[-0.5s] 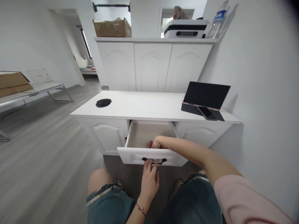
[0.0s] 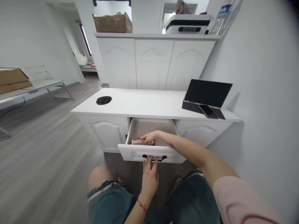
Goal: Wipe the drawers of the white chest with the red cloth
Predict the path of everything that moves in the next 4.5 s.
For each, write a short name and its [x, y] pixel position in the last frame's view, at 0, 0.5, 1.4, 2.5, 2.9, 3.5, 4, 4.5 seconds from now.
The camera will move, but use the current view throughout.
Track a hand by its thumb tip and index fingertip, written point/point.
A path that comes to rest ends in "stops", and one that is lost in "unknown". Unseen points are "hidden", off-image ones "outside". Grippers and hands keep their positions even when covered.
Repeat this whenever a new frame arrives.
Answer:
red patterned cloth: [142, 142] [177, 136] [144, 148] [171, 158] [180, 162] [174, 157] [179, 161] [173, 165]
left hand: [152, 170]/[158, 158] [150, 171]/[155, 157] [153, 173]/[157, 164] [153, 167]/[156, 158] [151, 168]/[155, 158] [150, 171]/[155, 159] [151, 172]/[156, 158] [148, 174]/[158, 161]
right hand: [145, 146]/[138, 144] [183, 143]/[175, 134] [141, 161]/[136, 153] unknown

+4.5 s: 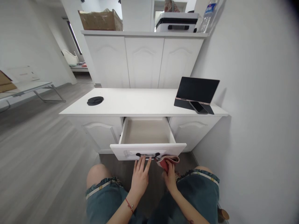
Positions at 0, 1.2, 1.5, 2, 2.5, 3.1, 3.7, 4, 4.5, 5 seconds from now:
red patterned cloth: [167, 162] [156, 174] [156, 176] [156, 177] [156, 177] [157, 177] [157, 178] [158, 180] [165, 161] [154, 141]
white drawer with black handle: [148, 152] [147, 133] [146, 127] [146, 125] stops
white drawer with black handle: hidden hidden [147, 137] [147, 137] [147, 137] [146, 137] [146, 138] [146, 140] [146, 148] [145, 157]
left hand: [142, 172]/[151, 158] [142, 148]/[149, 136] [142, 142]/[148, 131] [142, 137]/[147, 127] [139, 151]/[144, 141] [143, 150]/[145, 148] [144, 151]/[146, 144] [145, 155]/[145, 144] [145, 162]/[146, 153] [144, 171]/[146, 162]
right hand: [166, 169]/[166, 160] [160, 184]/[158, 174] stops

